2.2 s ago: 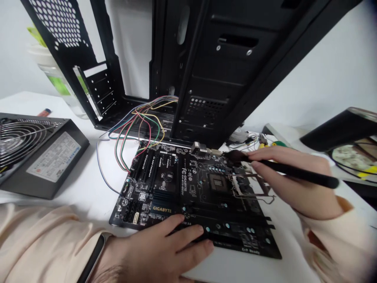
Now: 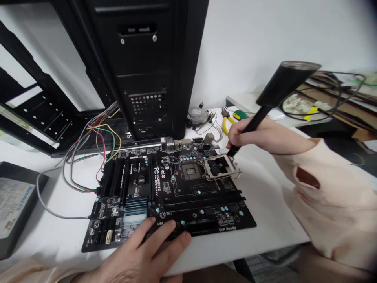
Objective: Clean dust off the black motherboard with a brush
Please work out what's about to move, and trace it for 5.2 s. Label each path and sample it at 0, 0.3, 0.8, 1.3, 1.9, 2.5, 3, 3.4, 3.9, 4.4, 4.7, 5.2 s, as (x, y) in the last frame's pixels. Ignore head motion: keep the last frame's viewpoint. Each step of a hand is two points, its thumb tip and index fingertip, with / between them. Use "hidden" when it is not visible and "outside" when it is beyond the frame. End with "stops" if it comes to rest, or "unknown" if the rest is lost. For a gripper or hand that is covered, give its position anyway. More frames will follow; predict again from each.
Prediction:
black dusting brush: (250, 127) (244, 131) (247, 132) (248, 133) (236, 141) (240, 141) (245, 152) (244, 154) (247, 149) (243, 149) (254, 152) (249, 156)
metal CPU socket cover plate: (220, 167) (220, 167) (220, 167) (220, 167) (195, 175) (192, 173) stops
right hand: (231, 139)/(232, 144) (226, 139)/(226, 144) (227, 146)/(233, 150) (228, 145)/(230, 149) (216, 149)/(216, 152) (217, 150)/(221, 153) (221, 165)/(225, 168) (217, 163)/(229, 170) (218, 157)/(227, 167) (220, 158)/(223, 166) (229, 156)/(230, 166) (229, 164)/(226, 171)

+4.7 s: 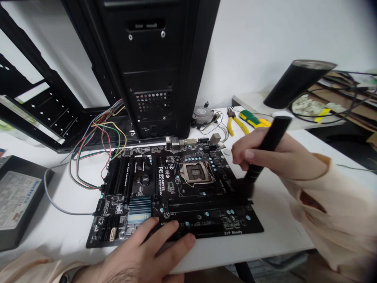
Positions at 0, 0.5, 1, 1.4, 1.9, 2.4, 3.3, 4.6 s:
black dusting brush: (263, 154) (257, 158) (252, 158) (257, 150) (250, 147) (241, 145) (251, 146) (227, 159)
right hand: (236, 157)/(235, 167) (236, 166)/(231, 172) (238, 173)/(228, 176) (255, 148)/(235, 164) (252, 144)/(227, 157) (222, 140)/(228, 157) (220, 146)/(226, 159) (210, 162)/(204, 159)

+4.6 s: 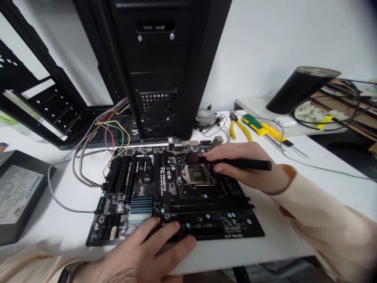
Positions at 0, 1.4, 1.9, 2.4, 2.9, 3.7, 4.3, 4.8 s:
black dusting brush: (230, 162) (222, 165) (226, 160) (237, 158) (233, 156) (262, 153) (209, 200) (211, 196)
right hand: (212, 164)/(207, 160) (210, 169)/(202, 167) (212, 162)/(205, 161) (215, 158)/(211, 161) (216, 154)/(214, 159) (231, 148)/(229, 157) (207, 186)/(189, 188) (214, 187)/(192, 191)

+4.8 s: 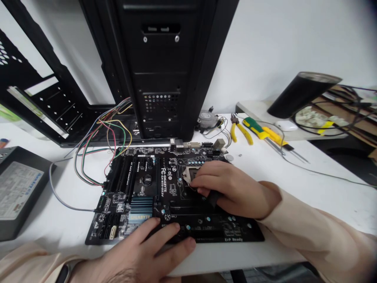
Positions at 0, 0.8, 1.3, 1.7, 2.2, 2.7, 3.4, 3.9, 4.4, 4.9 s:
black dusting brush: (211, 198) (210, 201) (203, 195) (200, 194) (207, 195) (239, 182) (235, 173) (234, 185) (255, 158) (219, 173)
metal CPU socket cover plate: (190, 174) (191, 174) (191, 172) (191, 173) (192, 175) (202, 177) (210, 169) (212, 175) (228, 172) (211, 173)
left hand: (185, 280)/(188, 262) (183, 282)/(184, 265) (183, 281)/(185, 264) (183, 282)/(186, 268) (186, 282)/(186, 268) (185, 281)/(186, 266) (184, 282)/(185, 266) (182, 282)/(186, 269) outside/(177, 271) (175, 282)/(174, 270)
right hand: (214, 189)/(192, 192) (204, 193)/(184, 188) (197, 195)/(183, 184) (195, 193)/(184, 186) (203, 188)/(194, 188) (233, 182)/(225, 181) (231, 177)/(204, 154) (238, 184)/(198, 169) (246, 163)/(239, 172) unknown

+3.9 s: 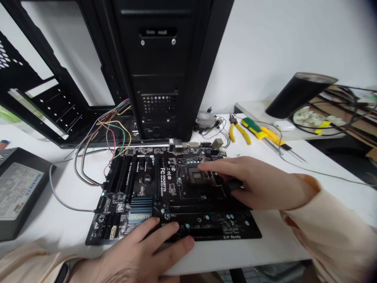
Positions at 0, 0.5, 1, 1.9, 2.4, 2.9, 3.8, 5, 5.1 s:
black dusting brush: (232, 185) (252, 158) (216, 173) (111, 217) (100, 227) (104, 230) (106, 218) (113, 217) (102, 221)
metal CPU socket cover plate: (210, 175) (225, 172) (200, 172) stops
left hand: (181, 281)/(184, 269) outside/(176, 271) (174, 282)/(173, 269) (180, 275)/(191, 236) (177, 273)/(189, 236) (177, 275)/(186, 233) (178, 278)/(186, 234) stops
right hand: (236, 183)/(197, 169) (243, 163)/(236, 171) unknown

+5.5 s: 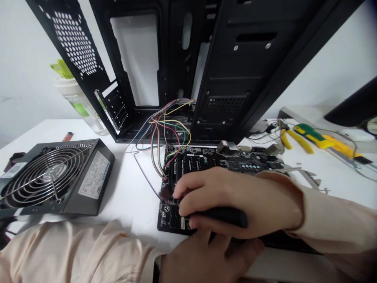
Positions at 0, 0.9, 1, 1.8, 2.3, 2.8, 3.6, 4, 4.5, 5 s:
black dusting brush: (207, 211) (221, 206) (210, 198) (209, 205) (203, 224) (214, 221) (220, 208) (223, 208) (226, 206) (216, 197)
left hand: outside/(261, 242) (256, 278)/(258, 240) (259, 282)/(260, 241) (252, 281)/(259, 241) (248, 276)/(256, 243) (247, 282)/(253, 247) (252, 282)/(263, 242) (247, 277)/(261, 245) (251, 281)/(260, 242) outside/(262, 242)
right hand: (195, 213)/(199, 226) (195, 223)/(193, 225) (191, 213)/(188, 216) (196, 227)/(189, 230) (192, 232)/(185, 233) (195, 237)/(188, 235) (192, 212)/(199, 222) (195, 207)/(206, 218) (197, 203)/(207, 217) (196, 201)/(210, 209)

